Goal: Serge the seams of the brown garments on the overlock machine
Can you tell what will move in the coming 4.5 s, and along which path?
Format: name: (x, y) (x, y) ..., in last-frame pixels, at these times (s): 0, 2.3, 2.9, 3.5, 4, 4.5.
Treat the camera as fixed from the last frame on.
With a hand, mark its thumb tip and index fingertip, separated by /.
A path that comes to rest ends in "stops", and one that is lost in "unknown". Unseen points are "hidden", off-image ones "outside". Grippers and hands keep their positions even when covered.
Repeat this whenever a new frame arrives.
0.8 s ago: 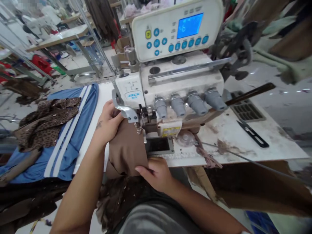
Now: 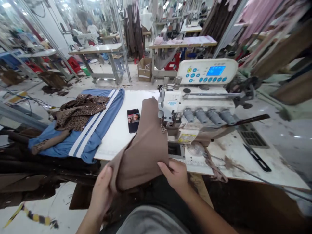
brown garment with leopard-print trim: (141, 153) (125, 147) (120, 143) (109, 141) (114, 142) (117, 137)
right hand: (159, 161)/(168, 174) (157, 161)/(169, 170) (165, 175)/(165, 176) (163, 150)/(162, 156) (168, 147)/(171, 161) (158, 165)/(168, 178)

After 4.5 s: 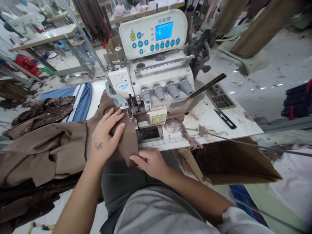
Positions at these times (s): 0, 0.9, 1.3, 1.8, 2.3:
brown garment with leopard-print trim: (68, 146) (70, 145) (62, 147) (80, 153) (66, 163)
left hand: (123, 126)/(125, 115) (125, 119)/(124, 109) (109, 109)/(111, 101) (142, 147)/(147, 148) (58, 163)/(57, 162)
right hand: (131, 157)/(145, 165) (132, 133)/(129, 139) (132, 141)/(131, 149) (134, 135)/(132, 136) (121, 171)/(128, 171)

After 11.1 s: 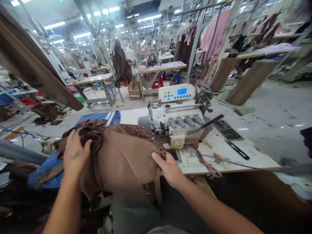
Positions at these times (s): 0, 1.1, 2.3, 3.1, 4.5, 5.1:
brown garment with leopard-print trim: (119, 159) (130, 161) (127, 166) (137, 165) (141, 151) (128, 159)
left hand: (93, 143)/(84, 133) (127, 162)/(127, 163) (86, 187)/(76, 205) (150, 143)/(150, 144) (137, 117)/(137, 117) (118, 173)/(124, 169)
right hand: (154, 156)/(148, 154) (166, 176)/(162, 177) (140, 189)/(134, 184) (161, 189)/(172, 197) (161, 159)/(164, 169) (158, 162)/(167, 172)

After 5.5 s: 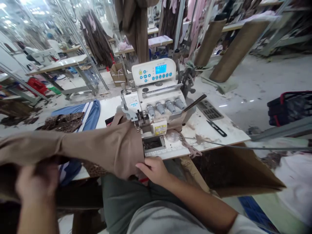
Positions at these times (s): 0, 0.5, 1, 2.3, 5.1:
brown garment with leopard-print trim: (93, 146) (98, 154) (100, 149) (87, 145) (128, 193)
right hand: (137, 165)/(151, 173) (139, 162)/(152, 171) (138, 158)/(150, 168) (138, 146)/(150, 155) (118, 162)/(126, 152)

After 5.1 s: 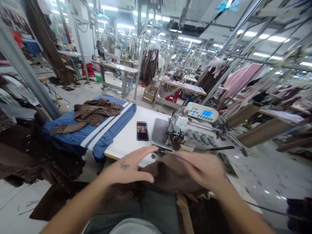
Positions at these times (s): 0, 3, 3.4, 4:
brown garment with leopard-print trim: (158, 179) (158, 214) (145, 196) (146, 185)
left hand: (151, 178)/(155, 152) (113, 189)/(119, 183) (134, 197)/(140, 178) (153, 145)/(152, 146)

